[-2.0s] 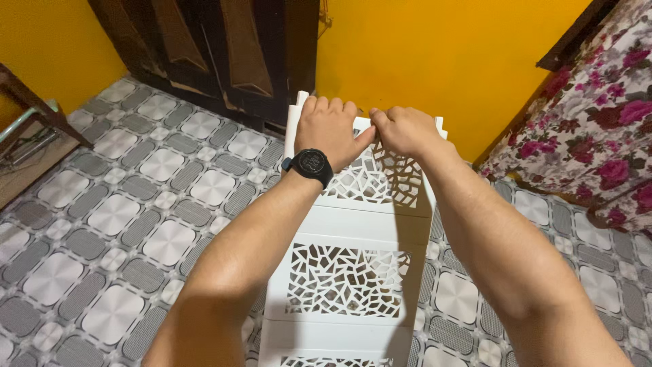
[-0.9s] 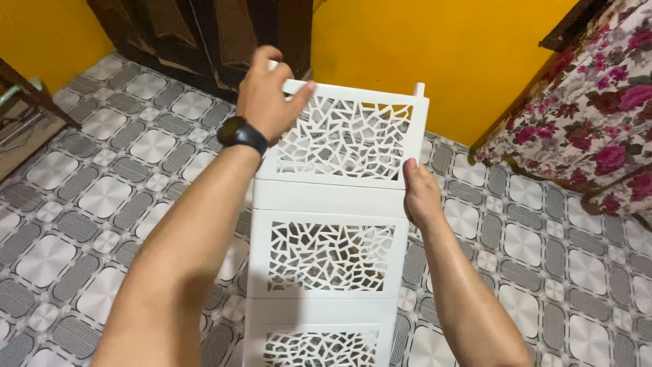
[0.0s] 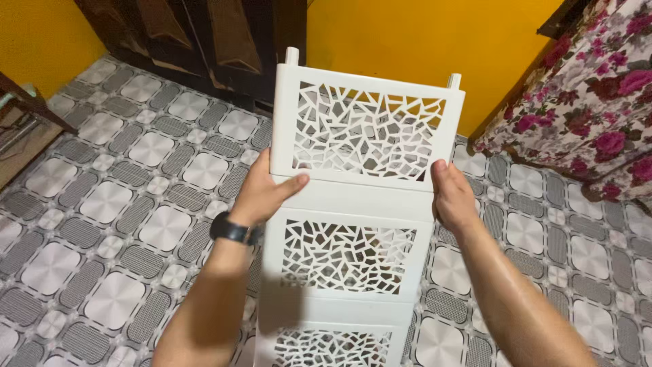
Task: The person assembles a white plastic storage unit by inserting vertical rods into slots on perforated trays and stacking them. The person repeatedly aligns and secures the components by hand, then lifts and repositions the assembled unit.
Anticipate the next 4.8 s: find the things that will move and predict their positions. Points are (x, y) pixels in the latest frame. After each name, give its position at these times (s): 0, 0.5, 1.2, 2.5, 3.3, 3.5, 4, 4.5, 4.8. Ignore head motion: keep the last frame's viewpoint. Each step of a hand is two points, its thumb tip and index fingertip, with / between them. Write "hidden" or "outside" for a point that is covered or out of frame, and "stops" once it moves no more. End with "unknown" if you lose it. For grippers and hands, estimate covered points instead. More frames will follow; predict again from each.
white plastic tiered storage rack: (351, 219) (350, 225) (350, 226) (370, 215) stops
left hand: (309, 177)/(293, 150) (318, 174)/(305, 156) (317, 177)/(304, 155) (336, 181)/(325, 157) (333, 180)/(324, 159) (331, 181)/(322, 160) (335, 179)/(325, 156) (332, 183)/(323, 159) (325, 181)/(316, 158)
right hand: (442, 161)/(420, 154) outside outside/(366, 2) (384, 31)/(401, 34) (414, 70)/(433, 69) (424, 54)/(444, 56) (405, 73)/(417, 61) (369, 54)/(385, 47) (394, 59)/(413, 57)

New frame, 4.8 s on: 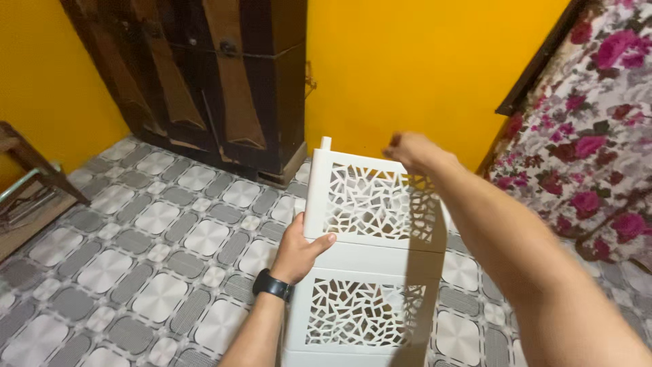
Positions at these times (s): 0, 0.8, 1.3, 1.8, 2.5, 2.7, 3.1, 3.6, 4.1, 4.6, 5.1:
white plastic tiered storage rack: (372, 262) (370, 262) (374, 267) (367, 266) (369, 272) (374, 276) (365, 274) (364, 255) (342, 228) (337, 238) (334, 239)
left hand: (335, 237)/(325, 218) (333, 237)/(324, 220) (338, 238)/(330, 217) (339, 238)/(330, 217) (334, 243)/(325, 223) (335, 244)/(326, 223) (327, 240)/(317, 219) (326, 235)/(311, 217) (284, 275)/(299, 272) (295, 279)/(302, 279) (292, 286)/(302, 287)
right hand: (382, 136)/(398, 133) (406, 143)/(419, 132) (359, 136)/(363, 130) (349, 131)/(350, 117) (404, 132)/(419, 127) (408, 153)/(424, 138) (466, 179)/(452, 190) (408, 229)/(392, 238) (380, 261)/(375, 263) (376, 273)/(374, 270) (382, 264)/(377, 268)

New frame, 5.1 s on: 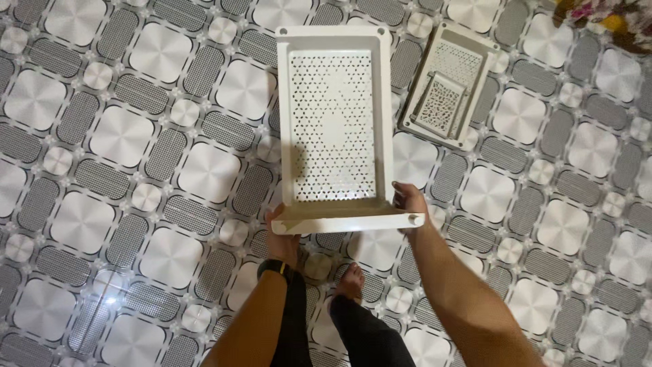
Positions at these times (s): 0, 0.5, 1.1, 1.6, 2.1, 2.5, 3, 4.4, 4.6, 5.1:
white plastic tiered storage rack: (336, 135) (340, 130) (345, 130) (354, 122) (347, 122) (347, 123) (345, 127) (351, 130) stops
left hand: (267, 213)/(283, 204) (306, 210)/(287, 198) (338, 223)/(342, 198) (354, 208)/(351, 198) (340, 207)/(342, 201) (345, 212)/(347, 204) (343, 218)/(345, 208) (424, 216)/(409, 194) (418, 214)/(405, 196) (404, 201)/(407, 193)
right hand: (403, 186)/(392, 186) (413, 195)/(403, 203) (376, 205)/(365, 210) (360, 225)/(331, 224) (326, 202)/(323, 201) (341, 208)/(332, 203) (425, 195)/(432, 196) (432, 183)/(425, 193) stops

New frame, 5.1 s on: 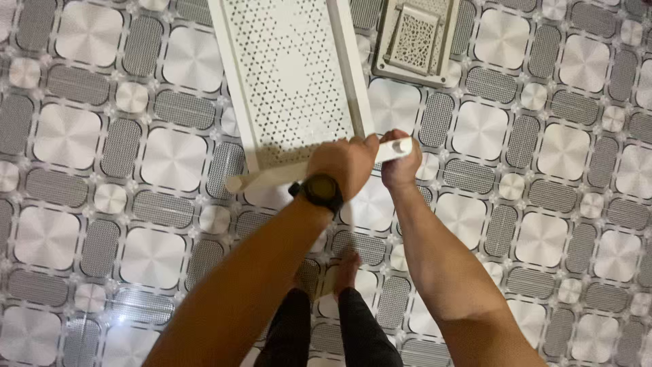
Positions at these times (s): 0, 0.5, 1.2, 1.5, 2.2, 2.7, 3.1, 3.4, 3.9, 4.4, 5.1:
white plastic tiered storage rack: (295, 90) (305, 83) (299, 74) (292, 71) (285, 79) (285, 70) (291, 71) (296, 64) (292, 62) (285, 69) (287, 70)
left hand: (360, 157)/(362, 147) (286, 183)/(286, 171) (289, 165)/(290, 154) (282, 166)/(284, 158) (276, 166)/(272, 168) (274, 162)/(274, 157) (280, 178)/(266, 157) (282, 171)/(273, 157) (284, 173)/(272, 157) (274, 174)/(259, 165) (269, 168)/(258, 159)
right hand: (395, 136)/(385, 143) (351, 175)/(363, 144) (308, 147)/(310, 101) (352, 125)/(360, 80) (360, 131)/(372, 80) (290, 133)/(300, 76) (293, 116)/(291, 79) (283, 125)/(276, 106) (295, 130)/(298, 96) (380, 99)/(378, 75) (356, 107)/(353, 77)

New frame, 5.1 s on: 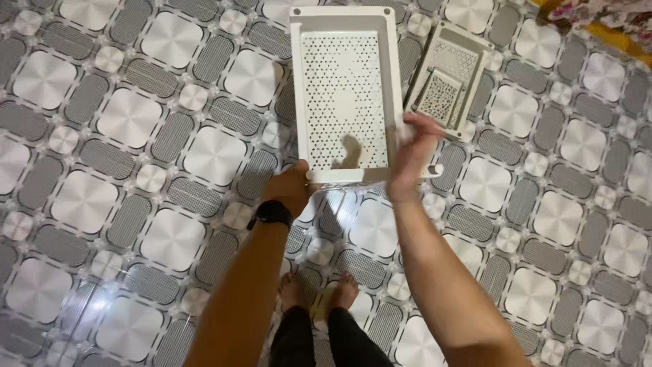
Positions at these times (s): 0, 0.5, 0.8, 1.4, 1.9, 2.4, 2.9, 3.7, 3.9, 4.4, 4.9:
white plastic tiered storage rack: (346, 102) (345, 93) (347, 93) (349, 93) (353, 91) (353, 88) (351, 95) (343, 90) (345, 93) (348, 92) (354, 91)
left hand: (316, 183)/(306, 174) (324, 182)/(309, 167) (313, 175)/(311, 167) (325, 180)/(310, 168) (322, 182)/(308, 167) (321, 182)/(310, 168) (323, 182)/(311, 167) (319, 177)/(305, 166) (320, 181)/(307, 167) (356, 185)/(351, 145) (340, 179)/(327, 133)
right hand: (414, 139)/(409, 115) (375, 136)/(364, 108) (339, 148)/(336, 118) (390, 152)/(396, 117) (429, 140)/(432, 128) (426, 133)/(435, 106) (354, 136)/(360, 105) (431, 128)/(440, 103) (436, 138)/(427, 110) (414, 138)/(414, 115) (367, 156)/(362, 118)

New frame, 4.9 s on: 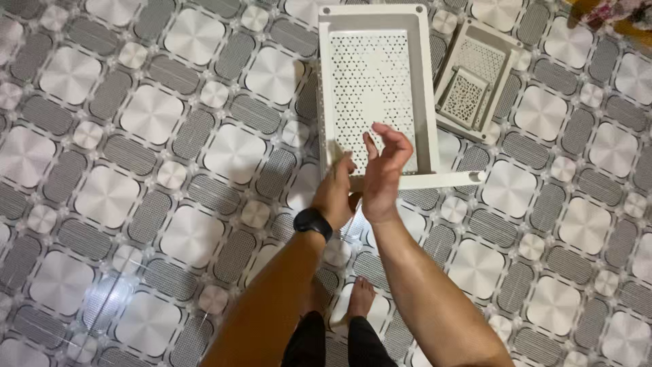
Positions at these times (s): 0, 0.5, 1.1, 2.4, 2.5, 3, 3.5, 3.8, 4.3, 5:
left hand: (358, 189)/(347, 144) (350, 193)/(347, 163) (350, 194)/(346, 177) (345, 191)/(331, 175) (343, 188)/(333, 171) (350, 193)/(334, 178) (350, 195)/(332, 178) (347, 194)/(331, 178) (344, 188)/(334, 176) (347, 194)/(332, 177)
right hand: (393, 170)/(387, 130) (378, 160)/(369, 125) (414, 177)/(417, 135) (399, 151)/(396, 137) (378, 160)/(374, 124) (454, 148)/(449, 125) (470, 154)/(471, 133) (430, 155)/(430, 127) (378, 155)/(373, 126) (429, 146)/(431, 122)

